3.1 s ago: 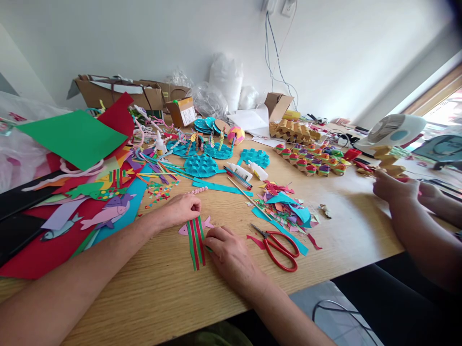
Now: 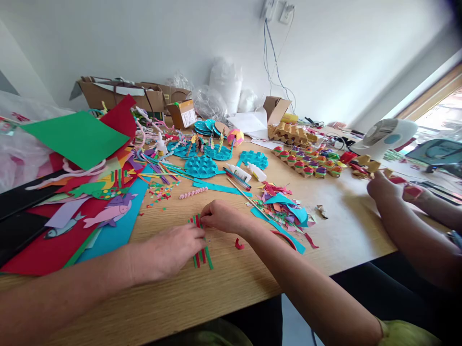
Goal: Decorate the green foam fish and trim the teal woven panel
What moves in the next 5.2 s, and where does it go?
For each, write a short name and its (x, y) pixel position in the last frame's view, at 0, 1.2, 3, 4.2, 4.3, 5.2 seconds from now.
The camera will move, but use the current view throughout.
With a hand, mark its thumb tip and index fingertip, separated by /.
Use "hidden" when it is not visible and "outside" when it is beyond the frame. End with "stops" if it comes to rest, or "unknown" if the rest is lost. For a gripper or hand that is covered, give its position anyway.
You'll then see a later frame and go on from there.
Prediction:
red paper scrap: (255, 239) (255, 239) (255, 239) (254, 239) (254, 239) (263, 230)
right hand: (205, 220)/(203, 228) (219, 227)/(214, 232) (229, 262)/(225, 267) (258, 242)/(257, 248) (258, 241)/(256, 246) (257, 229)/(255, 233)

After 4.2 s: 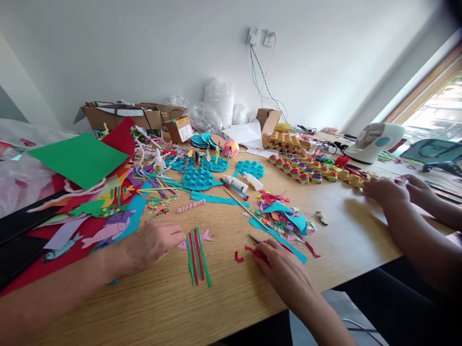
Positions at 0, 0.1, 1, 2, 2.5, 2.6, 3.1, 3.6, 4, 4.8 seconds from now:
red-handled scissors: (266, 246) (266, 246) (266, 246) (266, 246) (271, 255) (271, 254) (276, 244) (260, 240) (263, 276) (258, 275)
red paper scrap: (253, 252) (254, 251) (260, 241) (239, 248) (225, 230) (225, 229) (237, 232) (238, 235) (237, 227) (242, 229)
left hand: (172, 240)/(181, 248) (171, 235)/(181, 243) (210, 229)/(212, 234) (245, 253)/(242, 258) (231, 239)/(226, 237) (231, 239)/(228, 238) (245, 242)/(237, 237) (246, 243)/(240, 248) (244, 232)/(238, 238) (250, 237)/(244, 243)
right hand: (258, 254)/(257, 261) (258, 254)/(256, 259) (254, 241)/(253, 246) (242, 250)/(241, 255) (282, 258)/(277, 258) (281, 258)/(278, 260) (256, 244)/(260, 243) (244, 239)/(252, 241) (250, 259)/(263, 282) (247, 258)/(258, 279)

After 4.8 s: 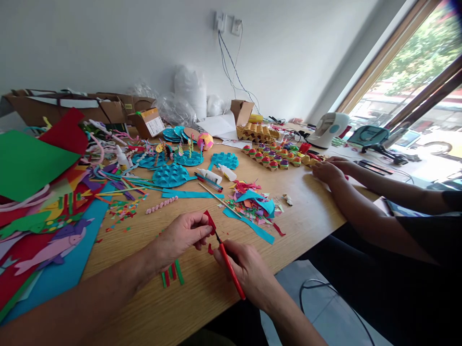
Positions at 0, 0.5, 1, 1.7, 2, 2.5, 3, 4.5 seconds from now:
red-handled scissors: (228, 263) (228, 263) (229, 263) (230, 264) (230, 263) (232, 262) (239, 252) (247, 238)
red paper scrap: (210, 222) (211, 223) (211, 224) (215, 229) (216, 229) (218, 231) (221, 243) (221, 243)
short red paper strip: hidden hidden hidden hidden hidden hidden (219, 239) (212, 225)
left hand: (218, 228)/(213, 235) (219, 229)/(214, 235) (219, 228)/(213, 236) (223, 234)/(217, 243) (224, 235)/(219, 241) (226, 237)/(222, 245) (219, 238)/(220, 245) (208, 228)/(209, 230)
right hand: (216, 249)/(227, 268) (216, 252)/(228, 268) (215, 250)/(228, 270) (216, 251)/(227, 270) (217, 251)/(229, 271) (217, 248)/(227, 268) (227, 240)/(236, 260) (248, 238)/(253, 241)

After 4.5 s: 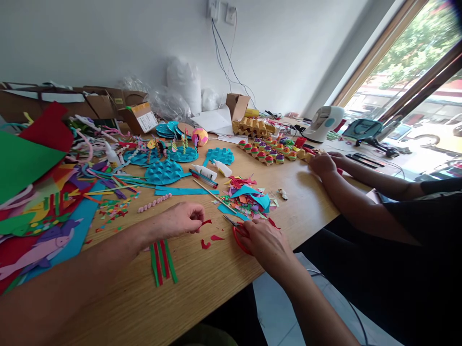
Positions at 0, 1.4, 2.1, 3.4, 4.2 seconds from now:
red-handled scissors: (242, 234) (231, 233) stops
short red paper strip: (206, 222) (171, 234) stops
left hand: (201, 225)/(202, 227) (174, 232)/(166, 237) (167, 229)/(168, 234) stops
right hand: (242, 234)/(247, 237) (181, 242)/(180, 244) (177, 248)/(176, 248) (174, 249)/(173, 249) (172, 249)/(173, 252)

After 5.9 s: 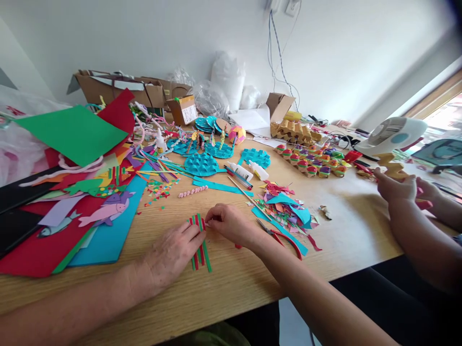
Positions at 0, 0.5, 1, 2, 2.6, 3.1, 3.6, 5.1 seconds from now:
left hand: (194, 242)/(206, 237) (193, 243)/(205, 238) (194, 244)/(205, 238) (166, 223)/(178, 225) (177, 227)/(179, 232) (175, 234)/(181, 234) (181, 230)/(184, 232) (181, 227)/(182, 229)
right hand: (212, 222)/(205, 225) (208, 222)/(202, 224) (208, 220)/(202, 222) (212, 207)/(206, 212) (218, 207)/(209, 207) (216, 217)/(212, 219) (212, 216)/(208, 215) (212, 216)/(210, 215)

